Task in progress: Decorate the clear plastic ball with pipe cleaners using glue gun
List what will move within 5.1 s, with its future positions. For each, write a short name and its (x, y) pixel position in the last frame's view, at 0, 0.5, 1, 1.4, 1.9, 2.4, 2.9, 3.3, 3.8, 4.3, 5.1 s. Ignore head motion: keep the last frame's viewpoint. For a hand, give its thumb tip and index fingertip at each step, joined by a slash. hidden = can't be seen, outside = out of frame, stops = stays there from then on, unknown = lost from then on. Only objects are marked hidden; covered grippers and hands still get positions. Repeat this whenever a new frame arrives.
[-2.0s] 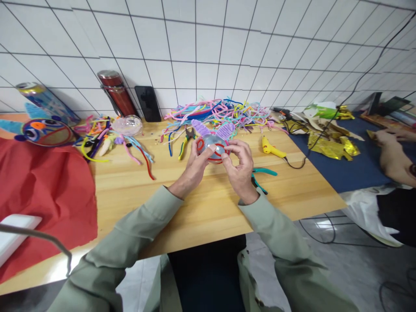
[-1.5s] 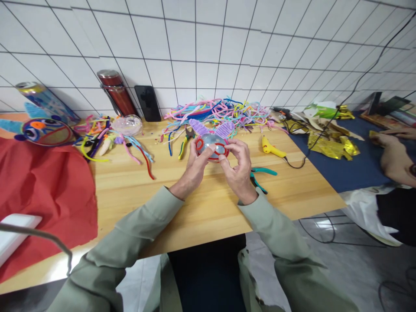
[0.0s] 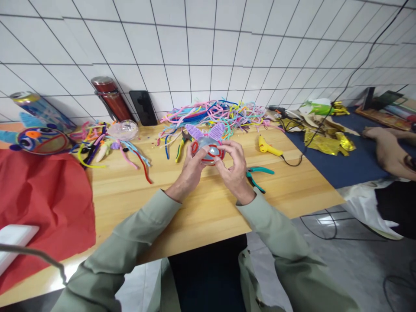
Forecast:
clear plastic ball with purple ears and red pipe cleaner trim: (209, 148) (208, 148) (206, 147) (204, 147) (205, 147) (204, 149) (203, 150) (208, 151) (209, 152) (204, 151) (196, 164)
left hand: (209, 145)/(202, 142) (210, 146)/(201, 142) (211, 149)/(194, 139) (212, 147)/(193, 139) (210, 148)/(195, 140) (211, 151)/(192, 140) (208, 148)/(193, 143) (202, 143)/(206, 144) (204, 144)/(207, 144) (207, 150)/(195, 143) (205, 167)/(184, 154)
right hand: (215, 157)/(215, 148) (216, 157)/(215, 149) (216, 158)/(216, 150) (217, 158)/(217, 151) (217, 158)/(216, 150) (214, 159)/(215, 150) (212, 160)/(215, 148) (218, 157)/(221, 145) (218, 156)/(215, 152) (215, 157)/(220, 143) (208, 172)/(208, 163)

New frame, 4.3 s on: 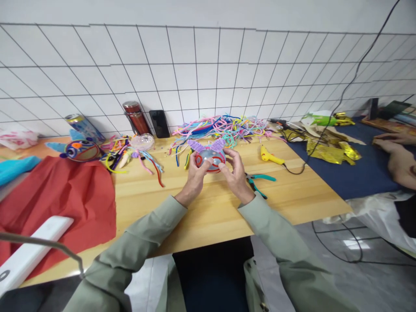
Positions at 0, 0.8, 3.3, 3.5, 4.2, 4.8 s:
clear plastic ball with purple ears and red pipe cleaner trim: (209, 159) (202, 170) stops
left hand: (212, 157)/(201, 152) (211, 173)/(192, 162) (211, 172)/(195, 160) stops
right hand: (219, 164)/(223, 151) (213, 177)/(213, 169) (211, 172)/(209, 167) (211, 171)/(210, 167) (210, 172)/(209, 166) (213, 167)/(212, 168)

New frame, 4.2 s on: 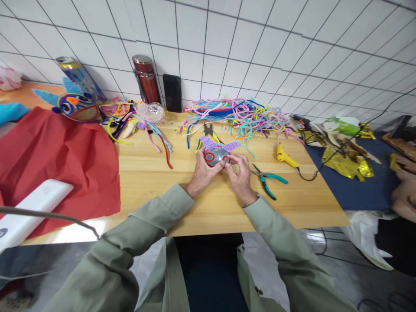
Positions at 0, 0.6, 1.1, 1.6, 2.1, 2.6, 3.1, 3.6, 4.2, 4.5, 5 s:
yellow glue gun: (285, 157) (285, 157) (285, 157) (286, 158) (283, 155) (269, 166) (250, 160) (247, 164) stops
right hand: (225, 163)/(225, 157) (229, 159)/(228, 159) (230, 159)/(229, 161) (291, 163)/(291, 154) (286, 162)/(285, 153) (263, 175)/(263, 170) (246, 170)/(245, 168) stops

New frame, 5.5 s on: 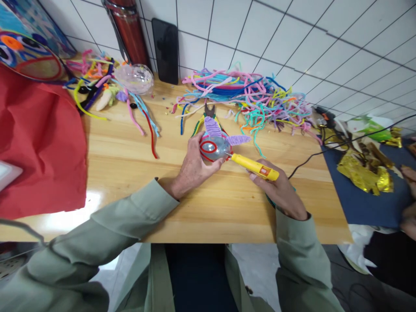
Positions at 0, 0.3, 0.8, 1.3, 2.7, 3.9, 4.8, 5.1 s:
yellow glue gun: (254, 166) (254, 166) (255, 166) (254, 166) (255, 166) (318, 152) (296, 162) (296, 162)
right hand: (248, 173)/(251, 176) (249, 173)/(255, 178) (250, 173)/(259, 179) (249, 173)/(260, 180) (249, 173)/(258, 179) (307, 165)/(304, 162) (233, 154)/(233, 147) (230, 154)/(228, 148)

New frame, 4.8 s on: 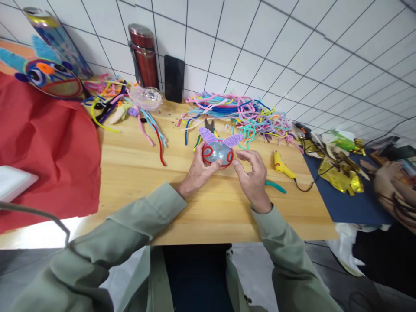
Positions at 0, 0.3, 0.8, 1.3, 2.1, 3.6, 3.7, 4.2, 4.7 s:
right hand: (233, 160)/(233, 154) (230, 160)/(229, 156) (228, 162)/(226, 158) (229, 164)/(227, 158) (230, 164)/(227, 163) (230, 163)/(225, 162) (231, 163)/(227, 161) (231, 160)/(232, 159) (230, 160)/(234, 160)

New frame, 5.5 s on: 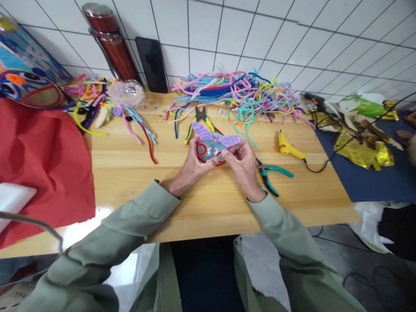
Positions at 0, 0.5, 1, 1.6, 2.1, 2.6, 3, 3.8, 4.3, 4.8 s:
clear plastic ball with purple ears and red pipe cleaner trim: (212, 150) (212, 151) (212, 150) (211, 150) (210, 148) (206, 146) (203, 144) (206, 145) stops
left hand: (220, 158)/(204, 137) (221, 160)/(203, 137) (219, 157)/(205, 138) (219, 156)/(204, 137) (213, 151)/(201, 137) (212, 148)/(196, 136) (217, 149)/(190, 131) (214, 149)/(195, 136) stops
right hand: (222, 151)/(232, 151) (221, 150)/(232, 151) (221, 152)/(232, 152) (221, 150)/(230, 152) (217, 154)/(224, 143) (220, 155)/(217, 149) stops

